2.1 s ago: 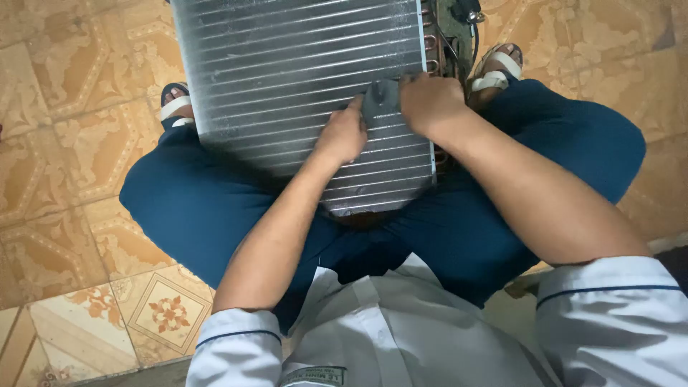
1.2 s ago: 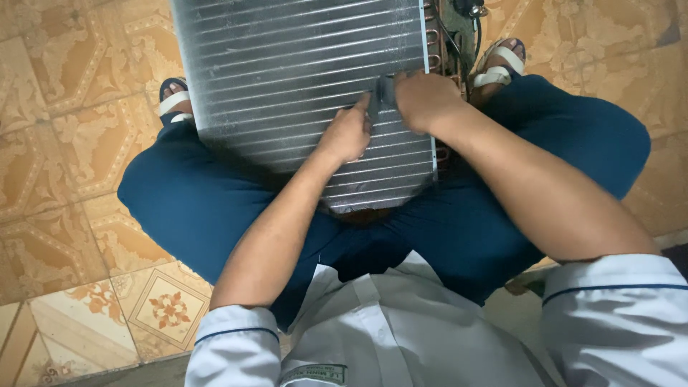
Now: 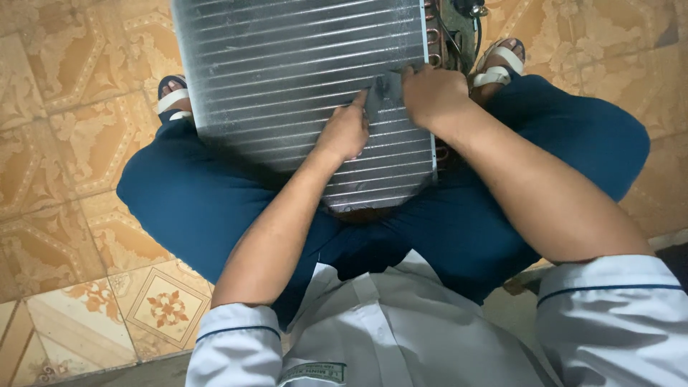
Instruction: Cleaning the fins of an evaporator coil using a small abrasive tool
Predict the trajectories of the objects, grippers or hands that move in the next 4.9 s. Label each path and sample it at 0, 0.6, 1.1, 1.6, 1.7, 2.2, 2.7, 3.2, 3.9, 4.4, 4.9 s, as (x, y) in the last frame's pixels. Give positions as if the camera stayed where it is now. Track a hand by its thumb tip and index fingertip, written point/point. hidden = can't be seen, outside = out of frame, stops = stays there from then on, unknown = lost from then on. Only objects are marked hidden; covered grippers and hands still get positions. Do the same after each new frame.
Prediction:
right hand: (416, 90)/(415, 72) (420, 100)/(414, 82) (424, 87)/(426, 72) (426, 90)/(428, 79) (425, 89)/(425, 71) (422, 89)/(421, 69) (422, 94)/(417, 62) (420, 92)/(417, 67) (421, 93)/(420, 75) (422, 94)/(414, 81) (418, 96)/(414, 84)

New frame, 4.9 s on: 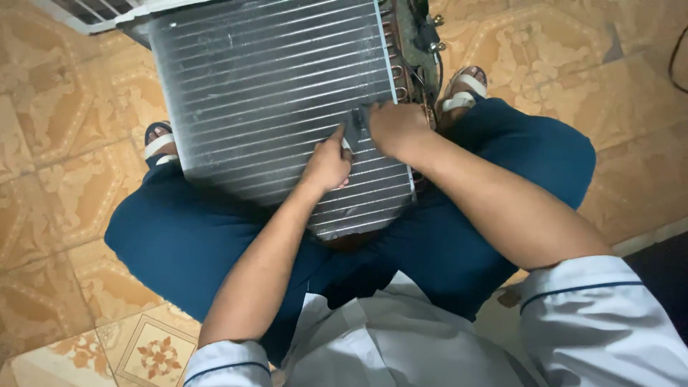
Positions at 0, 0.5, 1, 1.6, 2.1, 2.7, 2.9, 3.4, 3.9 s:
gray abrasive strip: (358, 121) (357, 120) (351, 131) (369, 111) (364, 112) (362, 121) stops
left hand: (345, 153)/(343, 132) (343, 151)/(344, 131) (320, 162)/(324, 136) (318, 157)/(315, 129) (324, 151)/(328, 134) (342, 151)/(346, 138) (344, 150)/(348, 139) (344, 148)/(345, 146) (349, 149)/(353, 136)
right hand: (387, 123)/(383, 113) (378, 118)/(377, 117) (384, 132)/(379, 118) (383, 116)/(405, 120) (386, 112)/(404, 109) (401, 123)/(411, 127) (384, 118)/(403, 120) (387, 121)/(405, 127) (377, 123)/(402, 130)

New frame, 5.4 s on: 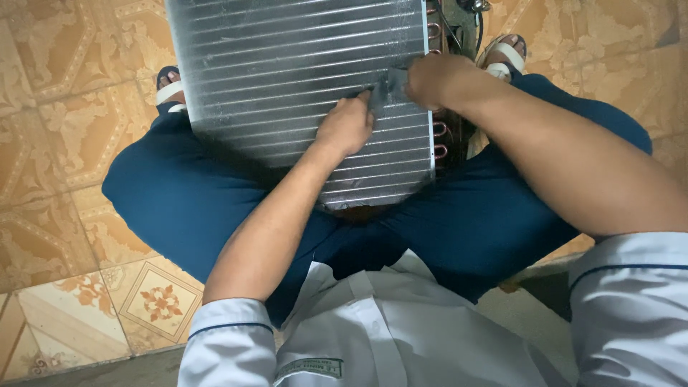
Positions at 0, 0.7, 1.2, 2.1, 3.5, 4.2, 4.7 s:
right hand: (414, 88)/(431, 92) (413, 88)/(432, 100) (410, 91)/(429, 101) (409, 92)/(427, 101) (403, 100)/(425, 102) (405, 90)/(430, 102) (412, 87)/(428, 92)

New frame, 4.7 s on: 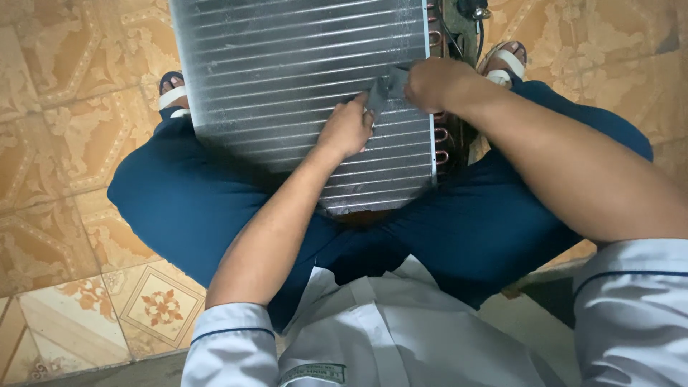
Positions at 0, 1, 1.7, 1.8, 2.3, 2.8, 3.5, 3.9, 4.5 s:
right hand: (413, 91)/(428, 96) (418, 88)/(424, 87) (406, 94)/(418, 101) (408, 96)/(420, 103) (404, 96)/(420, 100) (403, 93)/(418, 97) (426, 97)/(428, 95) (423, 97)/(427, 95) (402, 96)/(422, 106)

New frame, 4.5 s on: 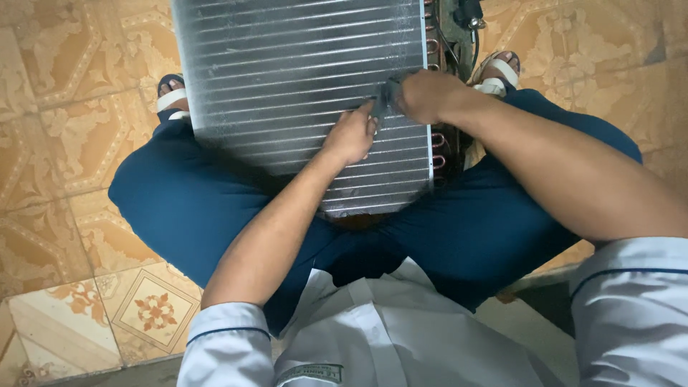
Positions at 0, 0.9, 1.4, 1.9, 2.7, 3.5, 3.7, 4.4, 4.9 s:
gray abrasive strip: (387, 96) (388, 99) (386, 98) (388, 95) (387, 85) (387, 91) (386, 91) (385, 81) (391, 88)
left hand: (369, 122)/(376, 109) (370, 124)/(371, 109) (373, 123)/(372, 111) (369, 123)/(367, 108) (360, 124)/(362, 93) (363, 125)/(361, 98) (362, 124)/(360, 99) (358, 118)/(361, 88) (364, 123)/(366, 93)
right hand: (400, 101)/(420, 111) (412, 107)/(422, 111) (407, 107)/(415, 113) (419, 98)/(422, 89) (424, 90)/(422, 70) (410, 106)/(423, 81) (406, 109)/(423, 88) (409, 100)/(422, 69) (420, 101)/(433, 81)

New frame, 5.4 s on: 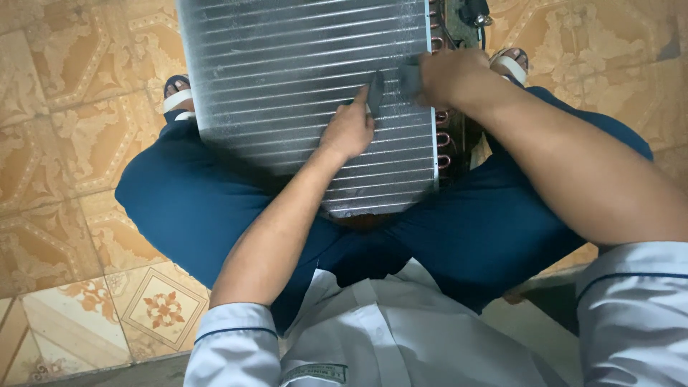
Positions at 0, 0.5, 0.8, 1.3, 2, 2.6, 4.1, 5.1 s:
right hand: (423, 98)/(436, 73) (417, 101)/(426, 68) (414, 102)/(422, 65) (416, 101)/(428, 73) (411, 104)/(429, 80) (413, 113)/(418, 74) (428, 97)/(425, 69) (420, 105)/(430, 89)

